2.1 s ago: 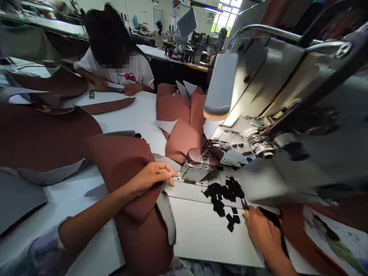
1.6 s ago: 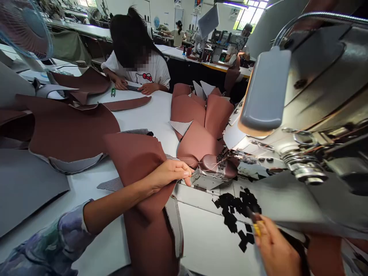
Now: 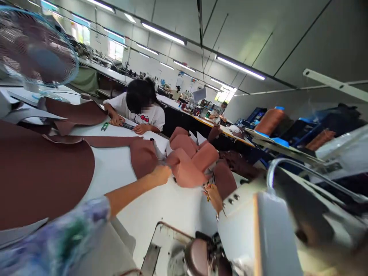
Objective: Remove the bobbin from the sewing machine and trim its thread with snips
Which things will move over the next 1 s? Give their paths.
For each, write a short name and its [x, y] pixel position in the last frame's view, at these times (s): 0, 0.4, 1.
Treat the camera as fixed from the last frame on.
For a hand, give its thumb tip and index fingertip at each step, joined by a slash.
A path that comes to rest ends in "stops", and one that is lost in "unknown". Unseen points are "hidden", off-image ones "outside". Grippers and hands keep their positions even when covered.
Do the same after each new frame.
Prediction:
domed metal bobbin cover: [179, 264] [194, 239] [169, 244]

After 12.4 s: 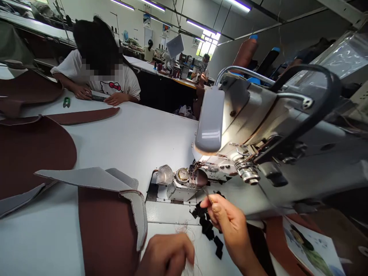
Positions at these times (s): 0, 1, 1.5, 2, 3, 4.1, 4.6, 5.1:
yellow thread snips: [208, 199] hidden hidden hidden [194, 192] [207, 230] [175, 240] [199, 251]
metal bobbin: [182, 176] [182, 176] [182, 176] [182, 176] [182, 176] hidden [167, 248] [198, 275]

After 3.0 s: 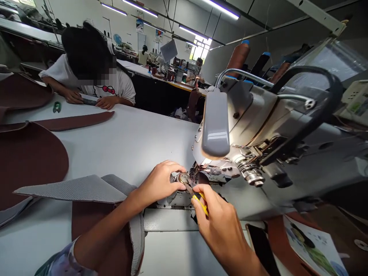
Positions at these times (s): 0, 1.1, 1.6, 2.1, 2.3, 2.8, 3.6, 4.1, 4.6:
yellow thread snips: [197, 197] [212, 238] [178, 250] [207, 262] stops
metal bobbin: [183, 178] hidden [174, 266] outside outside outside [220, 274] [209, 267] [192, 258]
left hand: [183, 186]/[187, 174] [183, 158]/[181, 157] outside/[175, 257] outside outside outside outside/[225, 267] outside/[212, 267] outside/[193, 263]
right hand: [199, 198]/[194, 194] [210, 238]/[210, 226] [184, 250]/[178, 238] outside outside outside [224, 275]/[212, 265] [212, 264]/[202, 273] [195, 250]/[186, 246]

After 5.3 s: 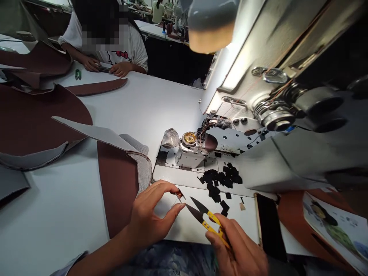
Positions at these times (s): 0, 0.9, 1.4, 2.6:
yellow thread snips: [208, 219] [204, 214] [210, 216] [200, 213]
right hand: [211, 235]/[213, 218] [203, 229]/[207, 218] [209, 227]/[208, 217] [201, 226]/[207, 218]

